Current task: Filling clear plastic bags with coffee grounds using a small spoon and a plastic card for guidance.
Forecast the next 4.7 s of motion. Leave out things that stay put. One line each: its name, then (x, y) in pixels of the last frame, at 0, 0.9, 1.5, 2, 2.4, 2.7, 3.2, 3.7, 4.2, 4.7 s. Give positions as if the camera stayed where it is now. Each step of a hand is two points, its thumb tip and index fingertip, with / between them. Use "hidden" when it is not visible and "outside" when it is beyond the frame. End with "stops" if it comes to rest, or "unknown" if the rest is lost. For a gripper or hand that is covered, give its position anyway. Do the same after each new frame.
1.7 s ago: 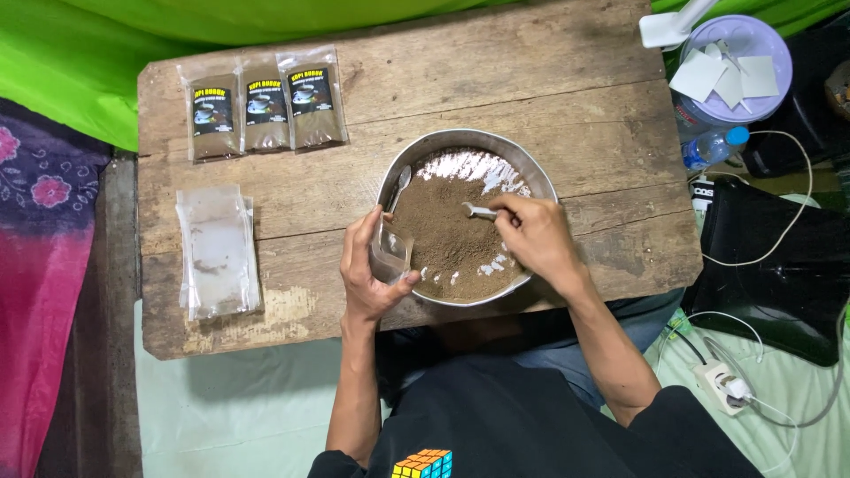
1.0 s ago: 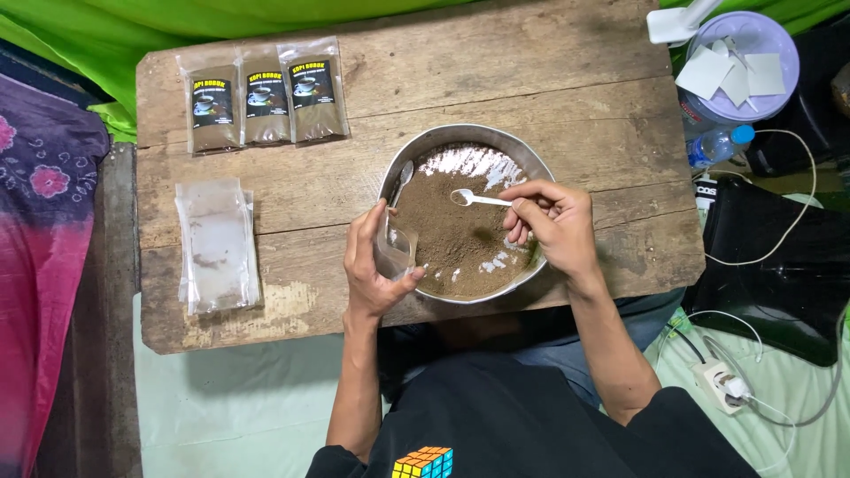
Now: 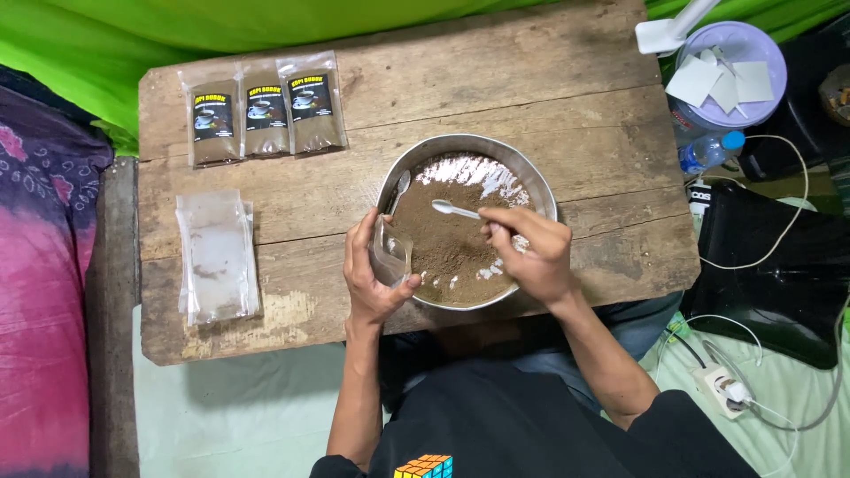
small white plastic spoon: (467, 214) (479, 211) (476, 222) (479, 213) (479, 213) (479, 212) (480, 212) (482, 211) (458, 227) (450, 230)
right hand: (493, 222)/(478, 216) (500, 217)/(484, 211) (490, 228)/(476, 222) (498, 220)/(483, 211) (501, 216)/(485, 208) (502, 215)/(486, 207) (502, 214)/(488, 206) (506, 213)/(491, 206) (491, 229)/(476, 220) (481, 248)/(464, 233)

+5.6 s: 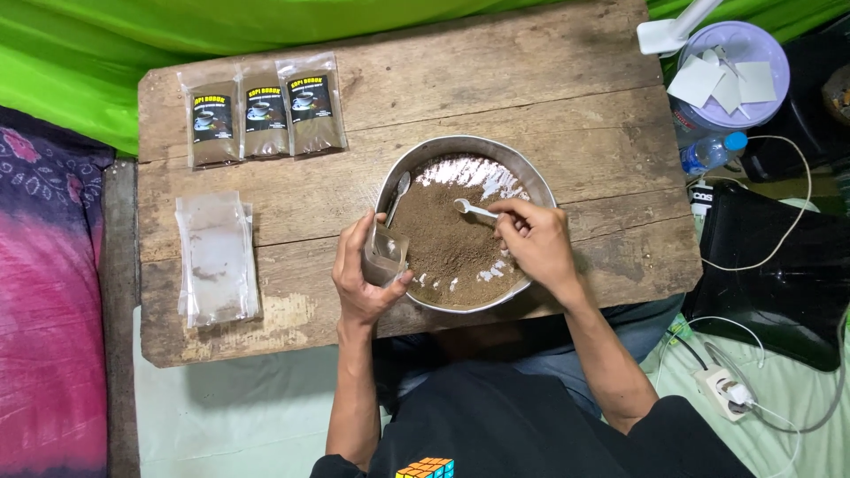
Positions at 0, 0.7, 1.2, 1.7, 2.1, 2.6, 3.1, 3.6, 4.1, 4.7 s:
small white plastic spoon: (483, 212) (474, 219) (440, 235) (436, 233) (483, 216) (476, 227) (480, 216) (481, 215) (482, 215) (474, 215)
right hand: (503, 222)/(488, 215) (503, 221)/(489, 211) (473, 237)/(458, 227) (467, 256)/(451, 241) (501, 223)/(486, 217) (491, 232)/(475, 229) (503, 223)/(486, 216) (503, 222)/(486, 214) stops

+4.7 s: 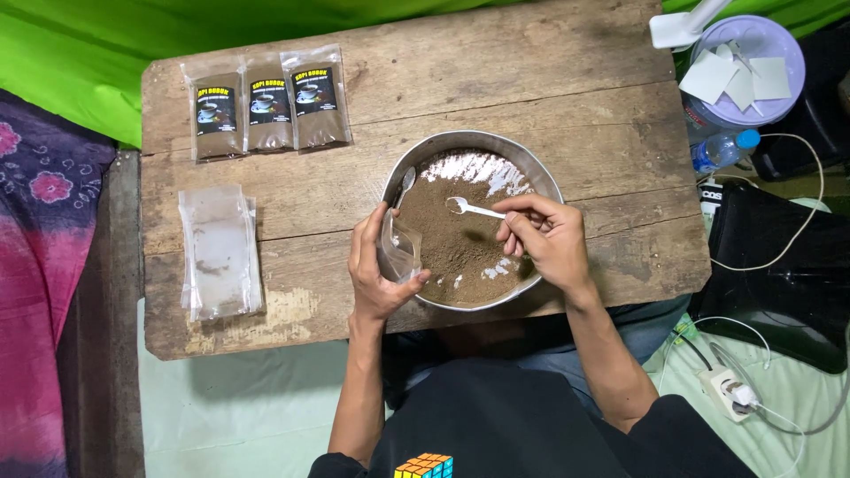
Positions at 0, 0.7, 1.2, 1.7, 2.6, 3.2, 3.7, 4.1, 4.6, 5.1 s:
small white plastic spoon: (482, 211) (437, 229) (499, 214) (497, 216) (502, 209) (503, 207) (500, 204) (437, 240) (505, 206) (492, 213)
clear plastic pouch with coffee grounds: (400, 248) (394, 250) (382, 250) (393, 251) stops
left hand: (438, 271)/(385, 203) (434, 273)/(378, 205) (421, 277)/(374, 207) (427, 272)/(382, 206) stops
right hand: (510, 215)/(495, 206) (472, 257)/(457, 239) (514, 215)/(503, 212) (512, 219)/(497, 216) (526, 215)/(508, 209) (531, 212)/(514, 203) (530, 206)/(516, 198) (467, 251)/(451, 242) (521, 212)/(504, 207) (508, 221)/(490, 216)

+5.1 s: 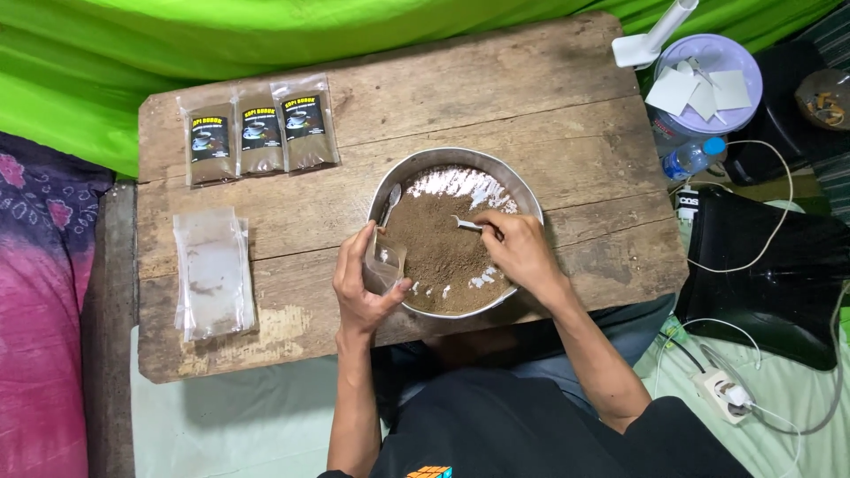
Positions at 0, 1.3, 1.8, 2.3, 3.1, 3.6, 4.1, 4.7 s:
small white plastic spoon: (475, 227) (432, 242) (468, 225) (491, 234) (490, 233) hidden hidden hidden
clear plastic pouch with coffee grounds: (384, 264) (386, 261) (382, 263) (335, 267) (411, 267) (436, 222) (449, 227) (445, 234)
left hand: (418, 280)/(375, 222) (420, 282)/(376, 223) (416, 281)/(372, 223) (367, 289)/(328, 225) (337, 262)/(412, 191) (452, 276)/(441, 253) (462, 271)/(452, 258) (463, 272)/(453, 257)
right hand: (491, 233)/(474, 229) (460, 242)/(447, 235) (489, 230)/(475, 228) (499, 222)/(487, 221) (456, 301)/(436, 281) (458, 274)/(451, 248) (462, 268)/(461, 264) (458, 273)/(455, 260)

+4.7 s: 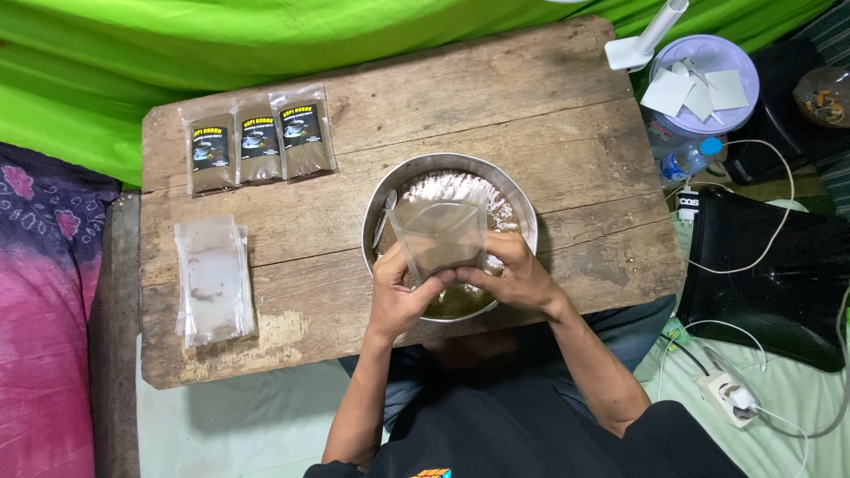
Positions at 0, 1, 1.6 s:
clear plastic pouch with coffee grounds: (440, 236) (448, 220) (445, 210)
right hand: (453, 275)/(450, 262) (462, 263)/(454, 254) (461, 254)/(456, 252)

